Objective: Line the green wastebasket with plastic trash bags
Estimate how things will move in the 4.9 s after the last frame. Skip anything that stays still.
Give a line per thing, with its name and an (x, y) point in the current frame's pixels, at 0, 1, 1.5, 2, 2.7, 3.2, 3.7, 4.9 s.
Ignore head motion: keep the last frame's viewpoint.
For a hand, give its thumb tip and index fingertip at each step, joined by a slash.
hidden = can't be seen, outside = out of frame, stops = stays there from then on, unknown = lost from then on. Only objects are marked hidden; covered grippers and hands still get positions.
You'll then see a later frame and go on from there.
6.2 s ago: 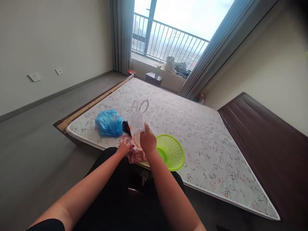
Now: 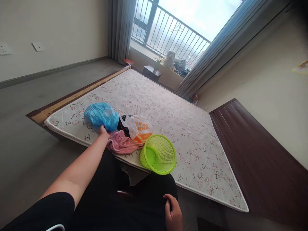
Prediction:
blue plastic bag with red drawstring: hidden (144, 191) (135, 180) (134, 178) (133, 175) (138, 175) (137, 176) (135, 178)
right hand: (168, 200)/(165, 196) (149, 196)/(153, 185) (143, 188)/(138, 191) (141, 186)/(138, 181) (143, 183)/(142, 178) (154, 177)/(152, 178) unknown

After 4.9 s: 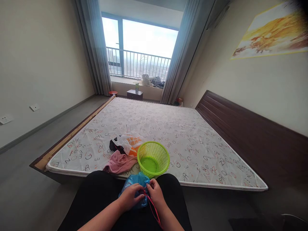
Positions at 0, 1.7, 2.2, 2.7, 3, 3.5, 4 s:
left hand: (143, 196)/(145, 193) (140, 196)/(141, 196) (142, 198)/(141, 199) (141, 197)/(140, 199) (142, 198)/(141, 199) (140, 203)/(141, 203) (139, 204)/(138, 205)

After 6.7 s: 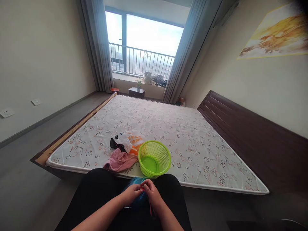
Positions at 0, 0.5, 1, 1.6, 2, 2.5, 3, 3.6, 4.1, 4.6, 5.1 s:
blue plastic bag with red drawstring: (136, 188) (137, 193) (143, 191) (131, 184) (134, 179) (139, 190) (142, 188) (148, 190) (149, 189) (142, 186) (139, 183)
left hand: (145, 190)/(142, 195) (135, 173)/(134, 174) (143, 186)/(143, 183) (119, 159)/(118, 160) (122, 158)/(123, 153) (137, 173)/(140, 171) (134, 170)/(129, 171) (130, 170)/(125, 176) (128, 171)/(122, 174) (130, 184)/(122, 183) (130, 188)/(120, 194)
right hand: (143, 185)/(143, 185) (147, 189)/(146, 187) (152, 177)/(151, 182) (147, 183)/(148, 186) (152, 181)/(150, 182) (156, 186)/(156, 189) (162, 192)/(166, 199) (185, 172)/(183, 178) (202, 176)/(201, 180) (166, 193)/(164, 174) (163, 176)/(155, 171)

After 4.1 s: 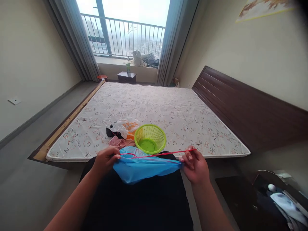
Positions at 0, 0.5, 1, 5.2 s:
blue plastic bag with red drawstring: (143, 166) (136, 165) (132, 163) (96, 149)
left hand: (121, 154)/(117, 158) (123, 165)/(117, 165) (123, 168)/(116, 175) (88, 153)/(91, 149)
right hand: (191, 149)/(190, 152) (159, 167)/(157, 153) (156, 154)/(149, 151) (110, 153)/(106, 151)

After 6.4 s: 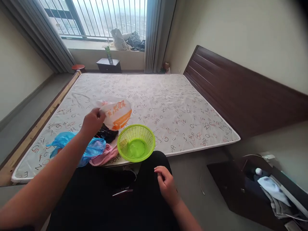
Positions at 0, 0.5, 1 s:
white and orange plastic bag: (116, 114) (140, 139) (131, 137)
left hand: (105, 116)/(104, 114) (126, 155)/(133, 152) (125, 154)/(129, 146)
right hand: (160, 172)/(155, 170) (148, 143)/(154, 132) unknown

